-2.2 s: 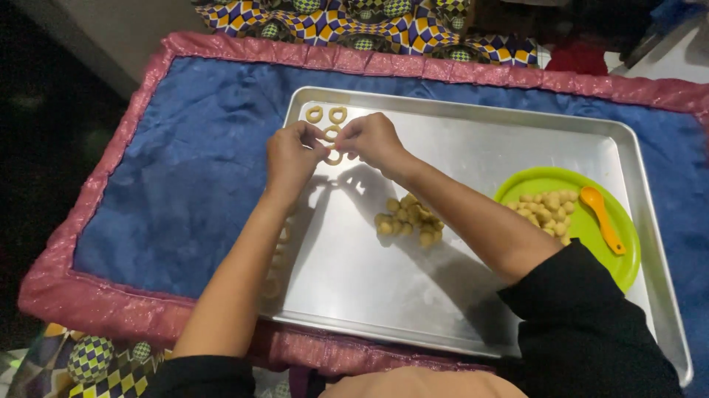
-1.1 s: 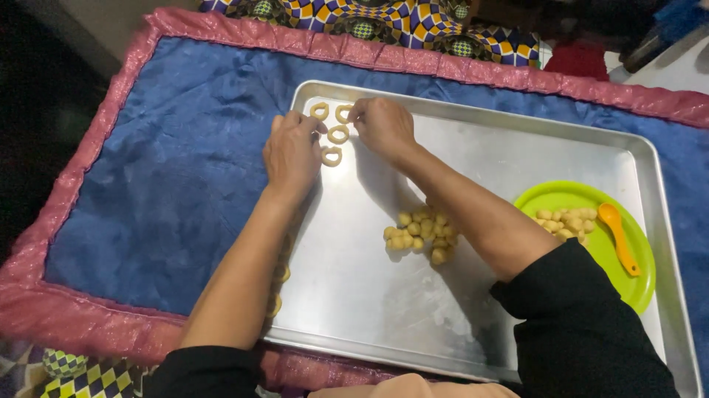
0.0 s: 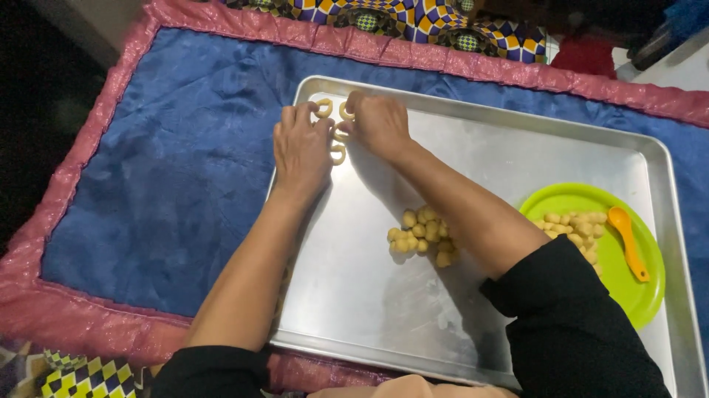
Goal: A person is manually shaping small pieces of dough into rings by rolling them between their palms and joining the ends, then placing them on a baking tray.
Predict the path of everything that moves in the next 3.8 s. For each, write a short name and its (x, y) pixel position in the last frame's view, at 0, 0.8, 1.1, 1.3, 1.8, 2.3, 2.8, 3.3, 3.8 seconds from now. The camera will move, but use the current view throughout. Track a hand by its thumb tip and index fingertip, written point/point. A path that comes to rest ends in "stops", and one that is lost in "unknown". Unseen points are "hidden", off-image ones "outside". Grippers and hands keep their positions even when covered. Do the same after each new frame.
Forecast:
small yellow dough piece: hidden hidden hidden hidden hidden (452, 236) (464, 245) (450, 249) hidden
left hand: (330, 130)/(331, 131) (321, 136)/(328, 119) (323, 135)/(328, 117) (325, 137)/(330, 120) (348, 128)/(366, 121) (412, 177)/(463, 150) (396, 202)/(483, 162) (387, 204)/(470, 162) (385, 206)/(469, 164)
right hand: (345, 124)/(351, 112) (370, 104)/(364, 105) (360, 105)/(358, 107) (395, 105)/(378, 121) (458, 222)/(437, 214) (453, 245)/(453, 222) (436, 316)/(464, 219) (425, 322)/(449, 226) (425, 335)/(440, 238)

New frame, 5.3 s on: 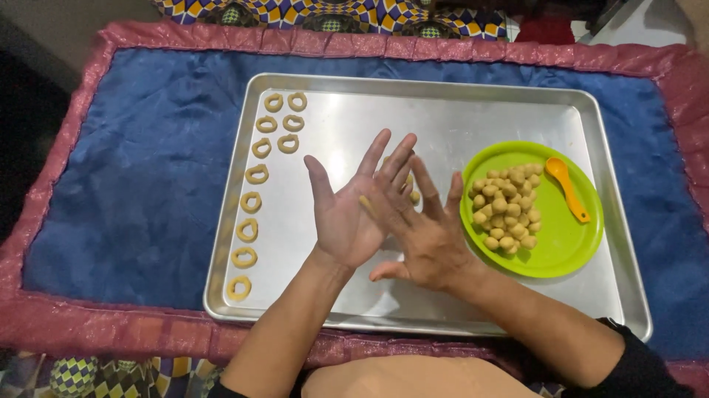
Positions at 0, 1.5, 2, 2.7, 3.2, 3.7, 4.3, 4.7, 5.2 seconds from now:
small yellow dough piece: (367, 203) hidden (377, 208) (358, 217) (375, 216) (392, 215) (393, 188) (404, 183) (415, 195)
left hand: (299, 160)/(389, 128) (299, 159)/(392, 131) (304, 161)/(401, 131) (304, 161)/(398, 131) (302, 161)/(398, 130) (331, 173)/(419, 145) (387, 165)/(400, 167) (385, 167)/(379, 158) (412, 194)/(413, 186)
right hand: (364, 286)/(367, 189) (368, 297)/(358, 201) (374, 282)/(375, 184) (365, 305)/(353, 219) (367, 298)/(361, 203) (386, 227)/(390, 208) (395, 213)/(402, 179) (425, 189)/(423, 175) (420, 187)/(421, 178)

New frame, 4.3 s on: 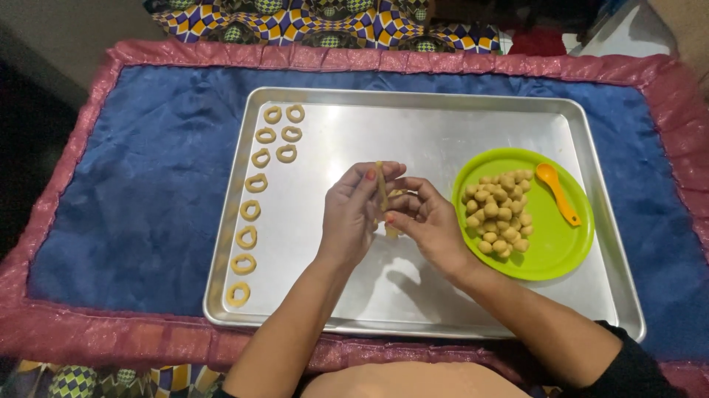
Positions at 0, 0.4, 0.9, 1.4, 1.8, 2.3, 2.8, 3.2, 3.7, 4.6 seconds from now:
small yellow dough piece: (383, 190) (393, 185) (405, 196) (379, 187) (284, 174) stops
left hand: (376, 167)/(389, 170) (375, 169)/(370, 162) (402, 194)/(402, 188) (379, 185)/(377, 173) (275, 176)/(271, 162) (272, 178)/(270, 167) (257, 170)/(262, 162) (287, 146)/(286, 131) (336, 147)/(359, 137) (308, 161)/(381, 123)
right hand: (387, 215)/(393, 182) (414, 190)/(413, 178) (409, 189)/(411, 180) (376, 179)/(380, 172) (284, 166)/(288, 160) (279, 174)/(287, 172) (304, 157)/(297, 157) (354, 227)/(347, 218) (377, 190)/(375, 176) (369, 258)/(381, 175)

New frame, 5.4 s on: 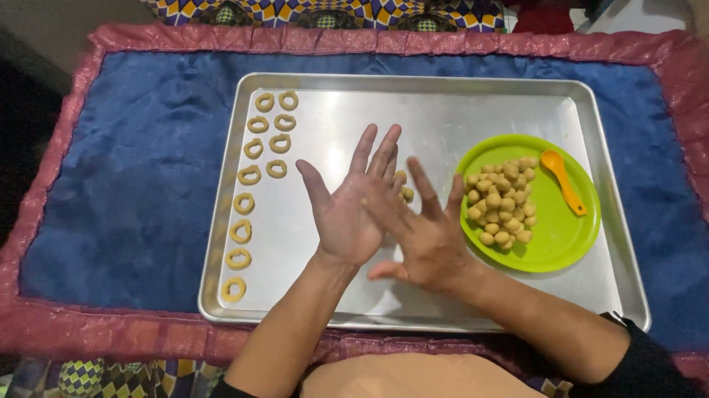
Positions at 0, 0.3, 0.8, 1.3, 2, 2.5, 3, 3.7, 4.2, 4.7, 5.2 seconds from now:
small yellow dough piece: (376, 201) (374, 202) (358, 226) (358, 226) (357, 226) (357, 221) hidden hidden (392, 216) (392, 212) (380, 193)
left hand: (289, 166)/(374, 119) (296, 167)/(379, 127) (293, 168)/(381, 126) (296, 166)/(387, 129) (301, 164)/(390, 132) (301, 164)/(391, 133) (300, 165)/(392, 133) (303, 165)/(400, 133) (326, 170)/(421, 142) (402, 183)/(409, 176) (368, 171)/(372, 147)
right hand: (367, 284)/(364, 196) (365, 273)/(371, 183) (371, 320)/(354, 232) (377, 311)/(359, 224) (377, 320)/(355, 235) (371, 312)/(355, 226) (369, 294)/(363, 202) (368, 287)/(367, 197) (380, 242)/(386, 193) (417, 189)/(412, 162) (396, 209)/(405, 196)

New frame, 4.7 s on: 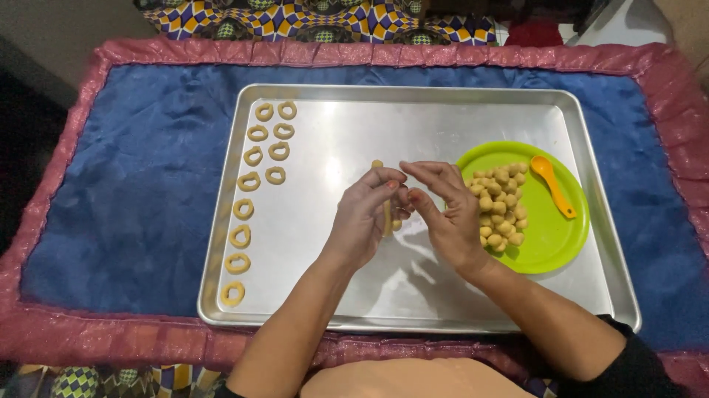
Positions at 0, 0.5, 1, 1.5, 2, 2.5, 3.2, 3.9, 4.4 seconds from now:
small yellow dough piece: (387, 213) (375, 195) (402, 187) (399, 195) (305, 194) (268, 200) stops
left hand: (396, 185)/(403, 179) (363, 174)/(367, 151) (388, 189)/(403, 178) (400, 196)/(394, 175) (298, 193)/(289, 169) (260, 196)/(256, 179) (238, 182)/(238, 168) (328, 142)/(325, 126) (300, 148)/(349, 124)
right hand: (410, 190)/(405, 165) (390, 211)/(399, 198) (410, 184)/(409, 170) (396, 192)/(399, 182) (306, 187)/(306, 177) (266, 192)/(270, 187) (290, 166)/(286, 165) (342, 208)/(347, 206) (349, 271)/(340, 209)

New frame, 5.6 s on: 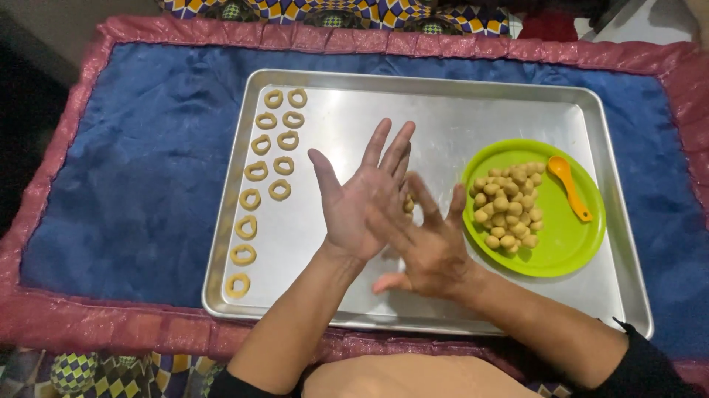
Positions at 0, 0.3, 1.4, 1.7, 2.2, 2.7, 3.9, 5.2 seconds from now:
small yellow dough piece: hidden hidden hidden hidden (365, 216) (391, 209) (394, 211) (408, 179)
left hand: (303, 154)/(389, 114) (304, 156)/(389, 116) (310, 154)/(403, 124) (311, 155)/(407, 125) (314, 157)/(409, 129) (314, 154)/(415, 128) (319, 154)/(425, 129) (394, 157)/(393, 149)
right hand: (372, 294)/(367, 210) (373, 297)/(368, 210) (370, 289)/(366, 206) (373, 288)/(370, 202) (373, 310)/(359, 223) (386, 270)/(389, 173) (384, 267)/(390, 170) (427, 186)/(425, 173)

